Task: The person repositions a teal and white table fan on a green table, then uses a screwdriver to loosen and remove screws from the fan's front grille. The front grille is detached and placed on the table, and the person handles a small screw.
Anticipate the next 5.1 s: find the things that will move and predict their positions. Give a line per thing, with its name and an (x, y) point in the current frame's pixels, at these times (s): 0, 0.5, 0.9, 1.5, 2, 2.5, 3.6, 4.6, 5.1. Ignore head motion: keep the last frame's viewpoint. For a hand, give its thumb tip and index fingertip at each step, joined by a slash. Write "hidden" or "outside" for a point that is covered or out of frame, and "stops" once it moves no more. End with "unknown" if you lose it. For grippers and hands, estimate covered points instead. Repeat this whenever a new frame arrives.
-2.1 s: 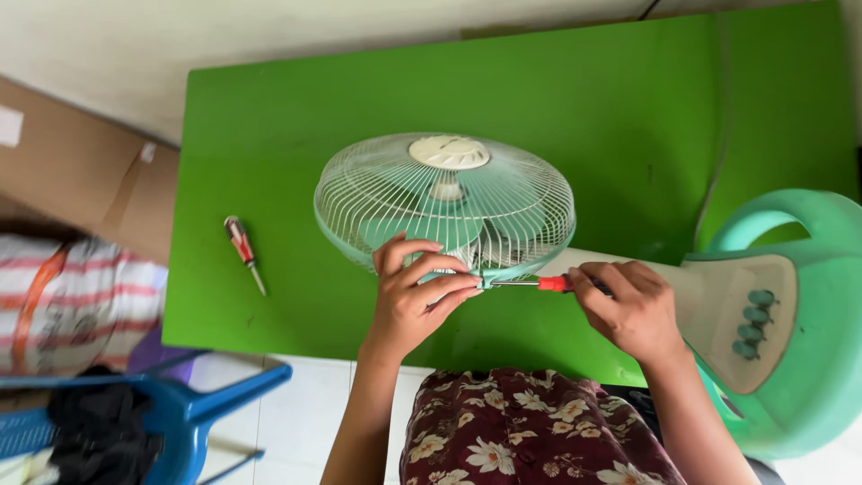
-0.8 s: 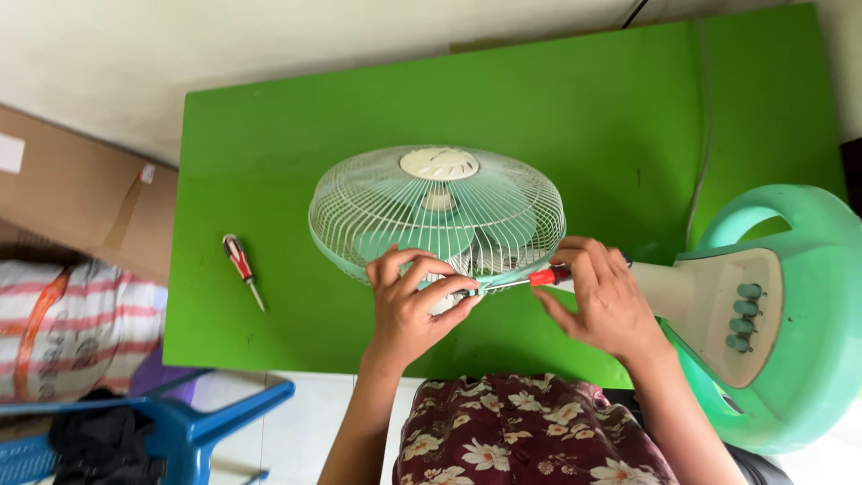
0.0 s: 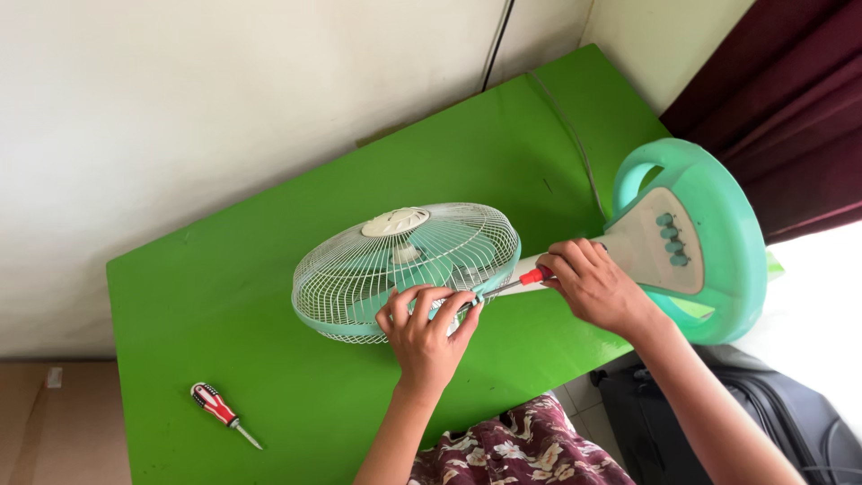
teal and white table fan: (496, 263) (497, 264) (509, 259) (522, 241) (526, 232) (530, 230) (517, 240) (510, 250) (511, 254)
screwdriver with translucent purple handle and red collar: (533, 276) (528, 280) (537, 278) (543, 268) (547, 266) (550, 267) (541, 264) (539, 263) (540, 270)
left hand: (476, 306)/(466, 300) (476, 310)/(467, 304) (481, 303)/(473, 297) (492, 302)/(478, 292) (495, 302)/(479, 297) (493, 308)/(478, 277) (486, 300)/(481, 282) (485, 299)/(475, 291) (482, 305)/(471, 296)
right hand: (547, 283)/(543, 259) (541, 288)/(542, 266) (546, 288)/(548, 260) (559, 277)/(556, 253) (561, 276)/(560, 250) (563, 276)/(564, 248) (558, 273)/(551, 247) (561, 265)/(554, 242) (562, 275)/(553, 250)

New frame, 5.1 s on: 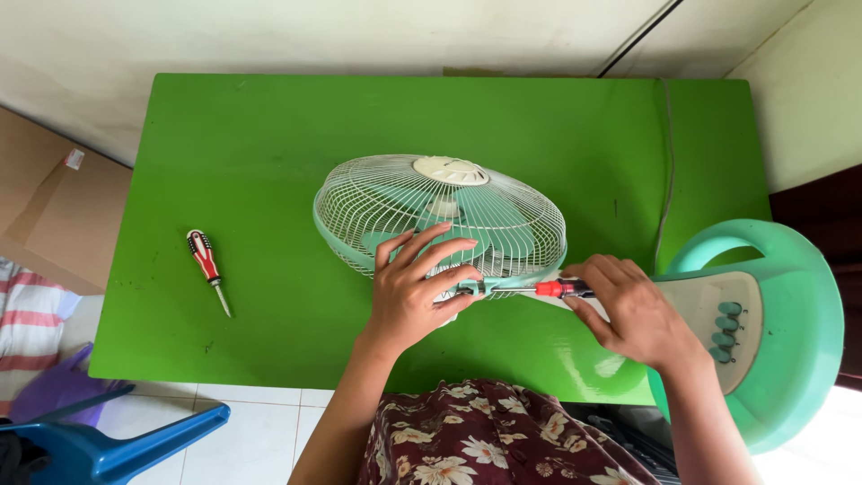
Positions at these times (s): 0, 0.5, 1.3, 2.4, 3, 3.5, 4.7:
teal and white table fan: (531, 260) (536, 261) (497, 248) (453, 215) (455, 221) (468, 231) (475, 265)
screwdriver with translucent purple handle and red collar: (550, 288) (526, 293) (422, 277) (444, 277) (434, 263) (421, 257) (377, 274)
left hand: (477, 294)/(471, 281) (452, 291)/(446, 274) (377, 264)/(372, 240) (372, 243)/(362, 223) (374, 237)/(369, 222) (377, 237)/(373, 228) (394, 264)/(383, 248)
right hand: (569, 304)/(573, 276) (540, 310)/(557, 288) (439, 301)/(436, 266) (458, 304)/(473, 284) (449, 283)/(457, 274) (436, 271)/(440, 261) (376, 316)/(348, 262)

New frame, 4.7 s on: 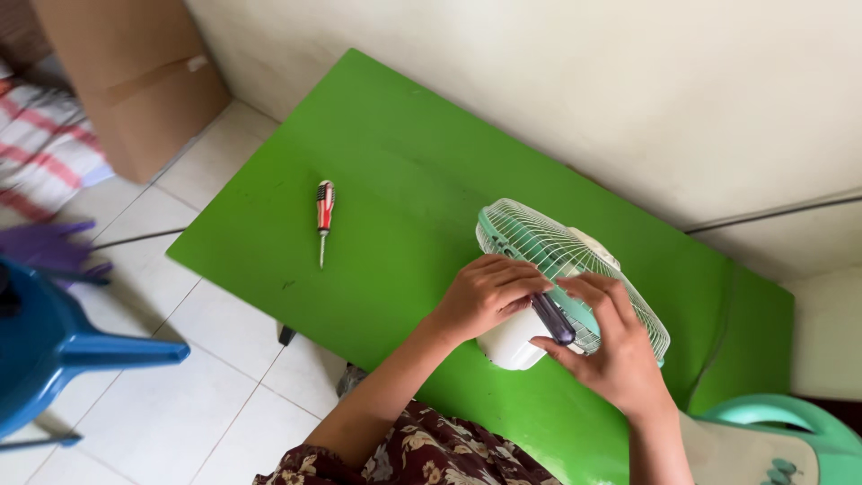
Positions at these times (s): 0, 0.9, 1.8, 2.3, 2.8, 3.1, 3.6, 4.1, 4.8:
teal and white table fan: (622, 337) (628, 334) (645, 337) (653, 336) (644, 349) (641, 340) (630, 315) (634, 313) (644, 314)
screwdriver with translucent purple handle and red collar: (543, 304) (542, 295) (526, 294) (554, 303) (554, 301) (544, 310) (540, 315) stops
left hand: (533, 300)/(543, 285) (543, 296)/(554, 280) (548, 324)/(529, 287) (565, 292)/(541, 286) (507, 266)/(501, 249) (497, 265)/(500, 254) (500, 265)/(501, 254) (497, 269)/(489, 259) (499, 269)/(492, 258)
right hand: (540, 338)/(563, 288) (555, 331)/(548, 300) (545, 314)/(561, 267) (561, 335)/(579, 313) (577, 341)/(591, 317) (567, 349)/(579, 339) (551, 353)/(580, 347) (544, 341)/(589, 333) (552, 351)/(573, 339)

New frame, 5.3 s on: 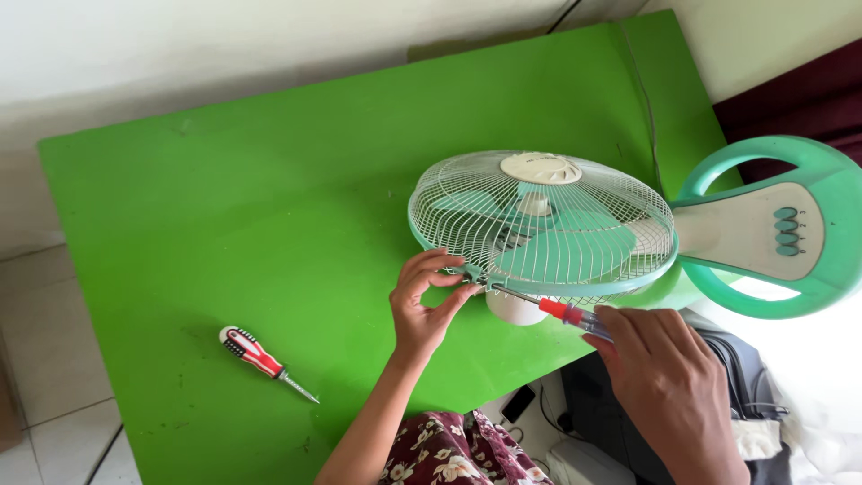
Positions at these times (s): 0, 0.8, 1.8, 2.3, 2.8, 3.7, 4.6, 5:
teal and white table fan: (636, 242) (642, 270) (673, 274) (693, 277) (699, 270) (729, 241) (738, 225) (725, 244)
screwdriver with translucent purple handle and red collar: (556, 310) (555, 313) (559, 300) (570, 309) (561, 319) (534, 333) (537, 320) (552, 317)
left hand: (475, 286)/(462, 284) (472, 294)/(463, 281) (485, 287)/(483, 264) (555, 313)/(556, 299) (548, 285)/(535, 291) (592, 357)/(540, 333) (588, 362)/(563, 332) (596, 320)/(577, 335)
right hand: (598, 343)/(605, 318) (579, 333)/(604, 316) (596, 315)/(574, 298) (592, 345)/(613, 309) (567, 359)/(583, 319) (563, 336)/(553, 281) (567, 319)/(559, 282) (563, 315)/(552, 296)

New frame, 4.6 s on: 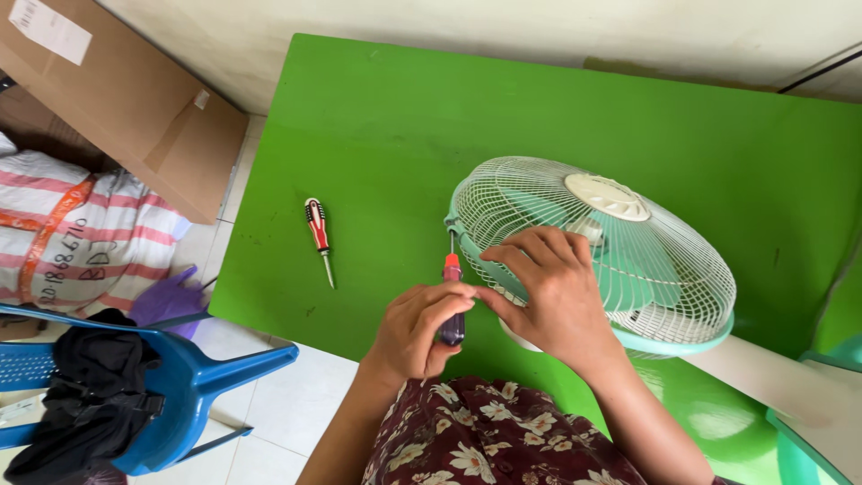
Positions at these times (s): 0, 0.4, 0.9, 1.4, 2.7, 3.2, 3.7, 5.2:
teal and white table fan: (680, 300) (660, 315) (629, 340) (600, 332) (633, 282) (648, 287) (665, 305) (717, 316)
screwdriver with translucent purple handle and red collar: (453, 275) (457, 274) (440, 287) (454, 274) (473, 241) (469, 238) (456, 264) (448, 280)
left hand: (473, 337)/(466, 298) (502, 309)/(463, 297) (496, 307)/(447, 279) (451, 295)/(444, 261) (473, 212)/(480, 206) (476, 209)/(483, 206) (481, 210)/(494, 210) (434, 307)/(443, 289)
right hand: (481, 294)/(488, 257) (489, 296)/(475, 264) (498, 306)/(495, 287) (467, 311)/(469, 293) (478, 271)/(490, 253) (468, 271)/(480, 254) (466, 262)/(476, 283) (443, 314)/(443, 307)

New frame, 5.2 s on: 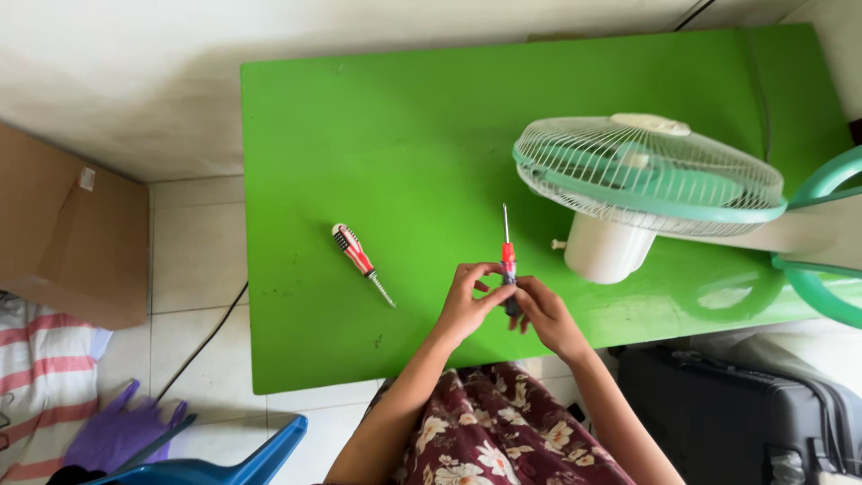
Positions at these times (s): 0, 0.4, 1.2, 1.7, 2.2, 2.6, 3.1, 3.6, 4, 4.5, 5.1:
teal and white table fan: (738, 202) (738, 202) (738, 202) (738, 202) (732, 174) (734, 160) (715, 155) (723, 159) (747, 173) (740, 213) (725, 180)
screwdriver with translucent purple handle and red collar: (508, 259) (608, 234) (604, 223) (606, 204) (582, 189) (589, 184) (584, 177) (577, 170) (619, 183) (835, 237) (819, 178)
left hand: (512, 288)/(504, 270) (600, 260)/(598, 245) (591, 217)/(624, 230) (585, 202)/(605, 217) (525, 173)/(529, 162) (532, 161)/(533, 160) (525, 153)/(516, 136) (533, 161)/(521, 153) (535, 179)/(539, 147) (550, 219)/(567, 138) (560, 242)/(555, 171)
right hand: (519, 292)/(509, 288) (642, 277)/(653, 247) (634, 257)/(639, 228) (632, 230)/(651, 210) (611, 217)/(633, 206) (617, 217)/(637, 199) (613, 199)/(629, 185) (608, 193)/(608, 173) (655, 204)/(656, 189) (800, 230)/(806, 209) (784, 182)/(778, 157)

